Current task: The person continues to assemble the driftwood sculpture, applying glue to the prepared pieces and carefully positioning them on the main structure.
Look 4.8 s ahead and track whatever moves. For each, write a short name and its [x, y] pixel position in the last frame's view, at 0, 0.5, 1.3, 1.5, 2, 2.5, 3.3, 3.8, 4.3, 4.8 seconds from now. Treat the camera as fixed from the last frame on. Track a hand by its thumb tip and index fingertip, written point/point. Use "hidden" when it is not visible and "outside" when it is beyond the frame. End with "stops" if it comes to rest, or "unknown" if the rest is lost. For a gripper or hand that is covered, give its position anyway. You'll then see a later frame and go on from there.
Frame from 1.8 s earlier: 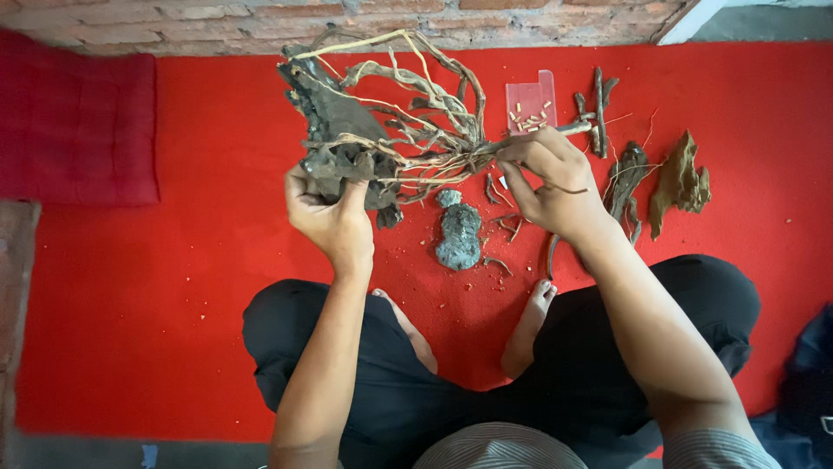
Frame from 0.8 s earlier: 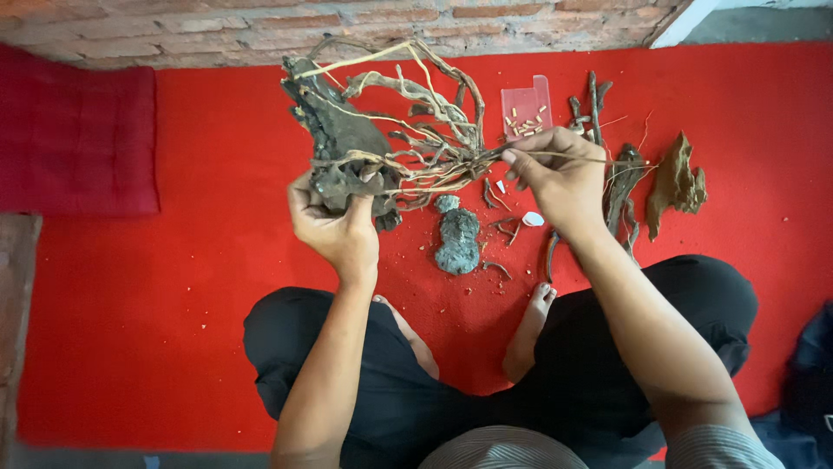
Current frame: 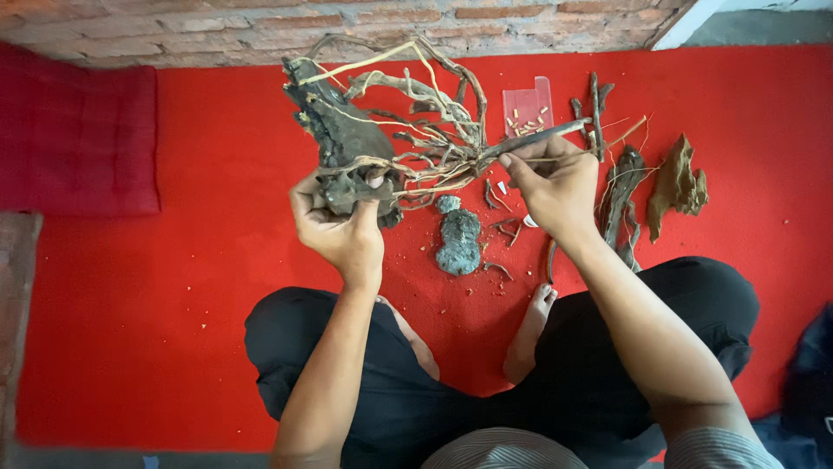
long thin twig: [582, 154] [576, 146] [582, 147] [580, 147] [574, 148] [596, 139] [595, 139] [685, 160] [635, 194] [596, 208]
left hand: [381, 168]/[334, 171] [390, 178]/[341, 173] [381, 171]/[334, 170] [382, 172]/[335, 171] [386, 174]/[338, 172] [381, 167]/[335, 168] [375, 167]/[335, 167] [349, 164]/[330, 156] [346, 166]/[330, 159] [353, 163]/[331, 154]
right hand: [504, 157]/[513, 159] [508, 163]/[511, 162] [504, 157]/[510, 155] [500, 158]/[507, 155] [501, 161]/[506, 157] [510, 151]/[517, 151] [514, 154]/[522, 152] [572, 164]/[579, 161] [559, 170]/[575, 172] [526, 165]/[529, 162]

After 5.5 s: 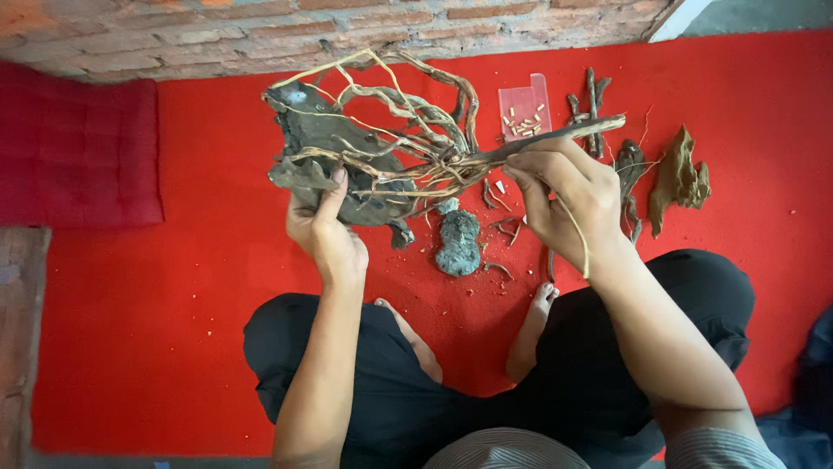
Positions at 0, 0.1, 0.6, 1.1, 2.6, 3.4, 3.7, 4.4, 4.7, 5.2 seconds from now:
long thin twig: [562, 205] [558, 198] [577, 171] [566, 172] [554, 188] [550, 187] [548, 179] [563, 137] [564, 138] [589, 126]
left hand: [340, 173]/[314, 162] [343, 171]/[315, 161] [351, 170]/[319, 163] [347, 172]/[315, 164] [351, 171]/[312, 166] [351, 171]/[311, 164] [350, 171]/[311, 164] [354, 164]/[332, 166] stops
right hand: [506, 162]/[506, 164] [508, 159]/[510, 162] [513, 158]/[523, 158] [509, 158]/[517, 156] [495, 161]/[504, 161] [496, 162]/[502, 163] [498, 159]/[507, 157] [513, 171]/[525, 166] [514, 168]/[525, 165] [515, 157]/[525, 158]

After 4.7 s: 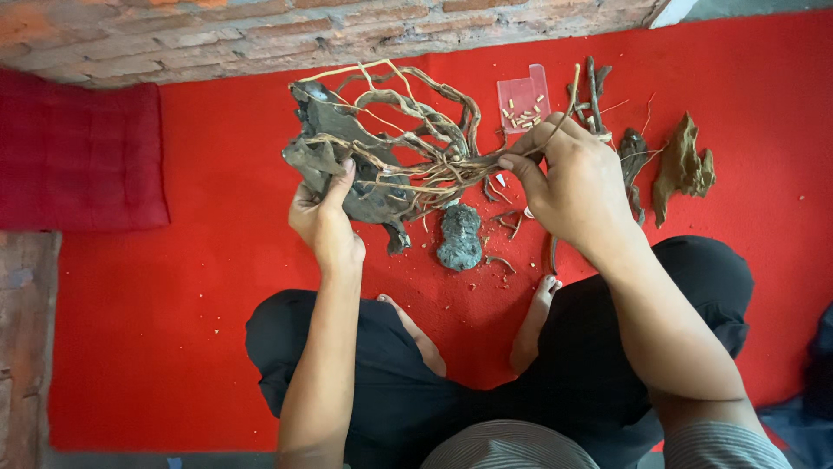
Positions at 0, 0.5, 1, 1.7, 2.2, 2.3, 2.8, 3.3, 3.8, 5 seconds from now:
driftwood root sculpture: [394, 150] [393, 149] [387, 148] [390, 149] [390, 150] [388, 150] [392, 153] [391, 154] [391, 153] [375, 141]
long thin twig: [554, 128] [579, 114] [563, 114] [532, 144] [535, 179] [537, 175] [537, 175] [539, 178] [541, 180] [553, 180]
left hand: [351, 161]/[330, 163] [349, 160]/[330, 163] [344, 159]/[324, 165] [345, 162]/[326, 167] [345, 158]/[327, 163] [349, 158]/[329, 161] [348, 160]/[332, 162] [349, 158]/[334, 160] [348, 160]/[332, 163] [340, 166]/[305, 158]
right hand: [506, 159]/[517, 156] [506, 148]/[515, 149] [496, 154]/[499, 152] [500, 163]/[506, 166] [488, 180]/[500, 177] [487, 182]/[496, 181] [493, 187]/[500, 187] [494, 193]/[503, 192] [499, 189]/[506, 188] [498, 179]/[497, 179]

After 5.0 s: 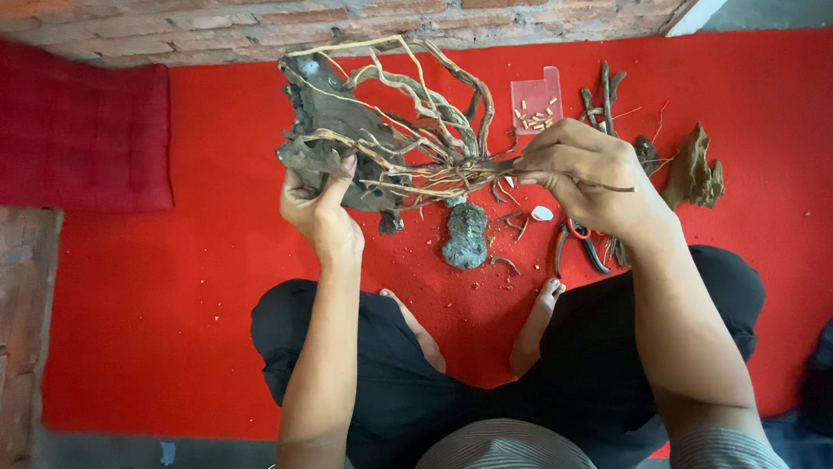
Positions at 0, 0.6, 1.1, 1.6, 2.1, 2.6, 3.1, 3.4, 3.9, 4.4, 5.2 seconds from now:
driftwood root sculpture: [393, 133] [391, 132] [381, 126] [370, 125] [375, 129] [399, 135] [406, 121] [420, 115] [422, 134] [424, 149] [422, 126]
long thin twig: [575, 180] [573, 181] [732, 47] [593, 129] [509, 178] [463, 199] [512, 187] [553, 178] [547, 177] [531, 190] [510, 208]
left hand: [357, 156]/[321, 146] [353, 155]/[318, 145] [341, 171]/[300, 164] [334, 170]/[277, 166] [334, 150]/[305, 151] [360, 142]/[338, 151] [376, 144]/[352, 151] [418, 166]/[372, 174] [423, 199]/[367, 203] [446, 219]/[386, 219] [421, 206]/[368, 162]
right hand: [520, 176]/[518, 176] [514, 172]/[515, 171] [665, 56]/[652, 81] [545, 200]/[552, 206] [460, 199]/[449, 185] [424, 198]/[427, 206] [440, 166]/[436, 183] [477, 140]/[467, 150] [472, 158]/[466, 170] [469, 169]/[462, 176] [458, 169]/[447, 179]

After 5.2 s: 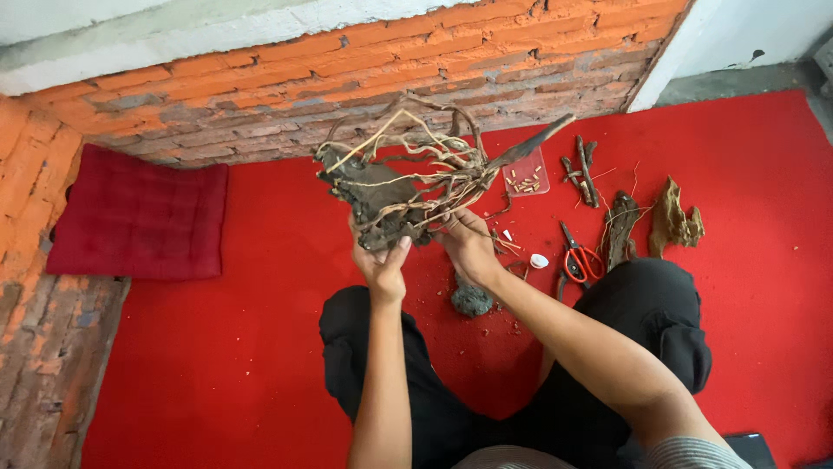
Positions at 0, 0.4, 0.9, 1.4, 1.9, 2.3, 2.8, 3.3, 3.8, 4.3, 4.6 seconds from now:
driftwood root sculpture: [410, 176] [416, 161] [419, 157] [386, 154] [369, 170] [372, 181] [375, 181] [376, 181] [373, 179] [379, 180] [383, 181]
long thin twig: [484, 234] [479, 228] [488, 240] [528, 196] [585, 135] [545, 187] [538, 201] [542, 190] [563, 138] [533, 154] [541, 152]
left hand: [414, 233]/[373, 202] [409, 225]/[369, 181] [409, 215]/[377, 190] [363, 203]/[344, 193] [343, 216]/[326, 204] [359, 238]/[309, 224] [364, 233]/[315, 216] [363, 235]/[318, 218] [361, 228]/[330, 221] [364, 226]/[335, 221] [366, 225]/[338, 218]
right hand: [442, 207]/[434, 216] [443, 200]/[438, 210] [443, 209]/[433, 209] [438, 212]/[430, 199] [525, 173]/[525, 188] [474, 194]/[479, 183] [478, 190]/[480, 183] [480, 188]/[480, 184] [510, 170]/[505, 161] [504, 179]/[499, 156] [498, 173]/[501, 165]

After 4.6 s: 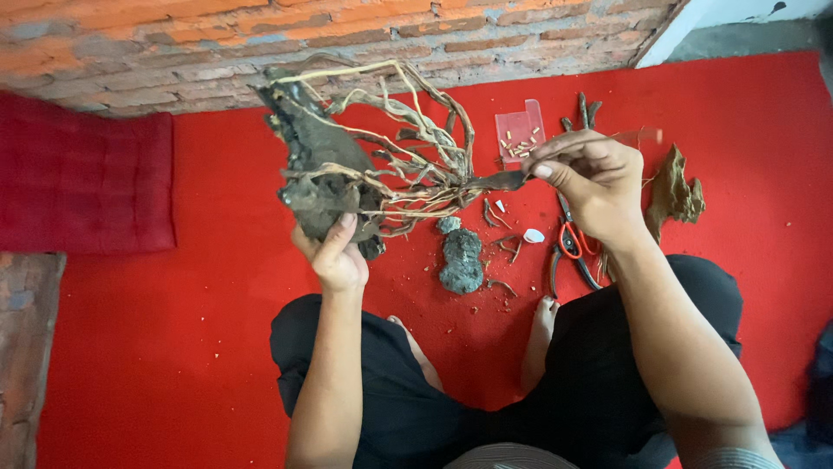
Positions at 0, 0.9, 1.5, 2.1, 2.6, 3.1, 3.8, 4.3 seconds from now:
driftwood root sculpture: [372, 159] [387, 160] [391, 160] [389, 161] [388, 161] [389, 160] [390, 159] [383, 159]
long thin twig: [592, 141] [448, 171] [438, 195] [437, 201] [438, 200] [440, 185] stops
left hand: [352, 214]/[316, 206] [361, 205]/[329, 200] [369, 199]/[337, 196] [365, 199]/[336, 195] [359, 199]/[330, 200] [364, 205]/[337, 204] [362, 204]/[338, 202] [359, 203]/[340, 195]
right hand: [531, 165]/[535, 154] [498, 189]/[498, 180] [489, 195]/[486, 190] [483, 199]/[481, 196] [489, 196]/[486, 195] [488, 191]/[488, 189] [491, 194]/[490, 193] [496, 185]/[485, 184]

